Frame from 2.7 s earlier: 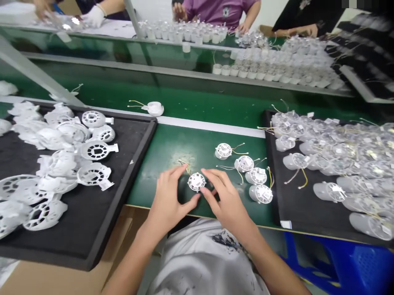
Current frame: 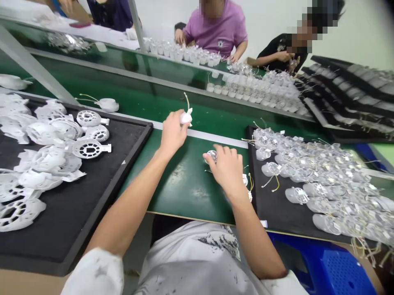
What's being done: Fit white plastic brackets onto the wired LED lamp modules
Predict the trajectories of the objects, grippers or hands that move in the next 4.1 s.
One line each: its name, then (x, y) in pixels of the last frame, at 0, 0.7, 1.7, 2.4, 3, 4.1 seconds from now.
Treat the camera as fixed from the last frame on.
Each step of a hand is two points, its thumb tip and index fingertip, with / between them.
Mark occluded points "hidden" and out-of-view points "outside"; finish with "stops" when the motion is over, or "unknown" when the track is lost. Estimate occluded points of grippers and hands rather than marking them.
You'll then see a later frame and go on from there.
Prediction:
wired LED lamp module: (185, 120) (104, 104) stops
wired LED lamp module: (211, 157) (184, 185) (179, 190) (177, 187) (182, 189) (200, 180)
white plastic bracket: (186, 117) (103, 101) stops
white plastic bracket: hidden hidden hidden (134, 220) (181, 186) (198, 178)
left hand: (189, 128)/(187, 117) (184, 197)/(183, 175) (147, 194)/(143, 177) (138, 226)/(119, 206) (183, 197)/(171, 168) (192, 172)/(193, 166)
right hand: (204, 157)/(211, 148) (187, 194)/(184, 177) (185, 187)/(182, 187) (166, 235)/(166, 205) (181, 197)/(178, 180) (197, 189)/(199, 168)

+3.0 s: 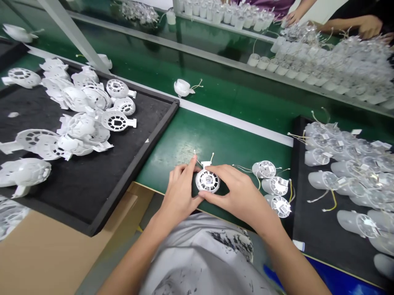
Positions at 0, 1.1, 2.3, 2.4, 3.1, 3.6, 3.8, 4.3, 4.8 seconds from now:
wired LED lamp module: (207, 183) (228, 177) (140, 71) stops
wired LED lamp module: (264, 170) (264, 170) (219, 181) (222, 183) (219, 182) stops
white plastic bracket: (207, 180) (234, 177) (174, 76) stops
white plastic bracket: hidden hidden hidden hidden hidden (125, 123) (188, 174) (235, 155) (238, 161)
white plastic bracket: hidden hidden hidden hidden hidden hidden (179, 178) (253, 152) (249, 161)
white plastic bracket: hidden hidden hidden hidden hidden hidden (169, 176) (183, 155) (181, 151)
left hand: (204, 189)/(196, 156) (224, 166)/(223, 158) (223, 188)/(227, 171) (227, 192)/(230, 173) (101, 133)/(85, 114) (111, 136)/(80, 102) (173, 194)/(170, 164) (183, 164)/(186, 149) (219, 189)/(219, 164)
right hand: (204, 191)/(203, 170) (227, 188)/(233, 162) (223, 184)/(221, 180) (226, 183)/(222, 181) (224, 188)/(222, 185) (222, 194)/(223, 177) (185, 208)/(189, 175) (251, 149)/(253, 141) (238, 170)/(244, 149)

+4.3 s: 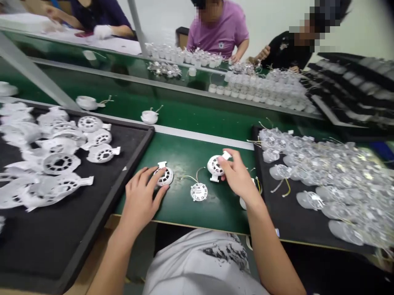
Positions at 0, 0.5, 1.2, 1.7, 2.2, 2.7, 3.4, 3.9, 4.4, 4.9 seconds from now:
wired LED lamp module: (199, 192) (201, 191) (201, 195) (204, 195) (203, 196) (191, 127) (182, 118) stops
wired LED lamp module: (249, 186) (249, 186) (249, 186) (249, 186) (249, 186) (249, 186) (232, 175) (195, 193) stops
white plastic bracket: (216, 166) (219, 171) (201, 192) (205, 193) (203, 194) (192, 125) (182, 116) stops
white plastic bracket: (222, 161) (219, 169) (214, 172) (214, 172) (214, 172) (209, 182) (226, 207) (225, 181) (217, 185) (210, 189)
left hand: (165, 184)/(165, 169) (201, 200)/(196, 177) (195, 203)/(190, 171) (195, 202)/(189, 170) (196, 209)/(197, 182) (197, 129)/(195, 122) (237, 178)/(243, 178) (195, 203)/(195, 177) (197, 203)/(199, 187) (195, 203)/(192, 175)
right hand: (219, 159)/(221, 152) (211, 178)/(214, 160) (197, 204)/(195, 185) (198, 203)/(196, 185) (195, 204)/(193, 187) (208, 182)/(204, 171) (217, 212)/(219, 195) (209, 196)/(204, 186) (196, 191)/(195, 192) (202, 201)/(205, 178)

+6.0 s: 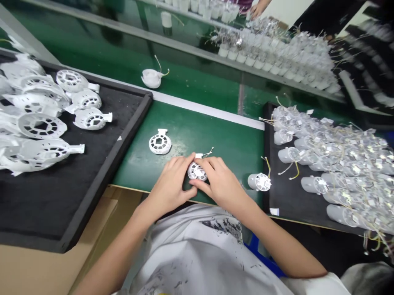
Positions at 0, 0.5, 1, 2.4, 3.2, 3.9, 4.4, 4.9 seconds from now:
wired LED lamp module: (198, 172) (152, 99) (182, 89) stops
wired LED lamp module: (260, 182) (260, 182) hidden (220, 176) (219, 178) (218, 179) (217, 176) (218, 179)
white plastic bracket: (198, 170) (152, 94) (182, 87) stops
white plastic bracket: (160, 143) (159, 142) (273, 180) (239, 161) (241, 162) (241, 162) (241, 162) (245, 164)
left hand: (195, 183)/(195, 153) (170, 106)/(160, 99) unknown
right hand: (192, 180)/(192, 161) (162, 164)/(165, 141) (276, 196)/(288, 180) (232, 166)/(227, 169) (221, 190)/(221, 174) (225, 191)/(221, 175) (226, 184)/(223, 173) (234, 173)/(236, 158)

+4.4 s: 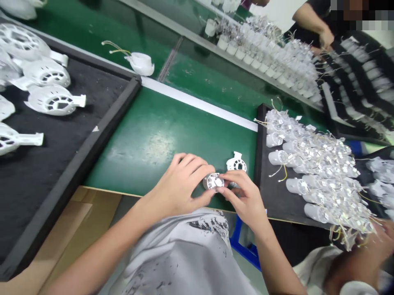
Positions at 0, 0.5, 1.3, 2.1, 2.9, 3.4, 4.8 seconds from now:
wired LED lamp module: (214, 181) (217, 184) (213, 183) (222, 78) (138, 34) stops
wired LED lamp module: (279, 157) (279, 157) (279, 157) (280, 157) (217, 174) (211, 179) (207, 179)
white plastic bracket: (236, 166) (241, 167) (211, 182) (223, 77) (138, 30) stops
left hand: (212, 187)/(214, 172) (212, 191)/(214, 175) (202, 190)/(209, 157) (219, 86)/(215, 70) (208, 196)/(211, 172) (214, 186)/(225, 167) (210, 188)/(221, 166)
right hand: (220, 189)/(218, 177) (229, 177)/(232, 161) (202, 193)/(207, 172) (299, 167)/(295, 147) (218, 185)/(224, 164) (228, 174)/(223, 170) (221, 174)/(217, 177)

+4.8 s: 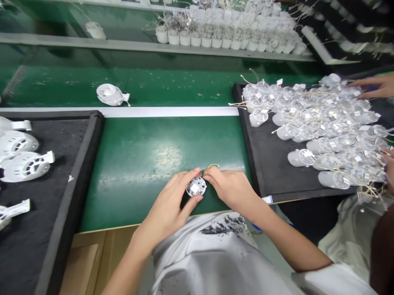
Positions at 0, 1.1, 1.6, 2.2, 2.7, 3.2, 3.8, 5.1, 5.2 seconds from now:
wired LED lamp module: (196, 186) (194, 192) (192, 190) (189, 188) (190, 189) (157, 174) (126, 93) stops
wired LED lamp module: (259, 118) (259, 118) (259, 118) (259, 118) (259, 118) (259, 118) (260, 116) (200, 184) (199, 184)
white plastic bracket: hidden outside (138, 247) (200, 184) (183, 190) (150, 176) (126, 89) stops
white plastic bracket: hidden hidden (160, 208) (131, 175) (131, 175) (178, 168) (221, 161) (232, 156) (232, 156)
left hand: (198, 196)/(201, 171) outside/(4, 218) (150, 224)/(161, 210) (180, 197)/(170, 166) (191, 196)/(180, 164) (150, 159)/(148, 146) (262, 122)/(265, 105) (202, 192)/(204, 173) (204, 191)/(204, 174)
right hand: (207, 178)/(207, 181) (195, 192)/(194, 188) (173, 234)/(170, 192) (202, 190)/(202, 164) (187, 200)/(185, 180) (157, 196)/(162, 162) (214, 168)/(217, 157) (210, 186)/(206, 177) (203, 188)/(198, 184)

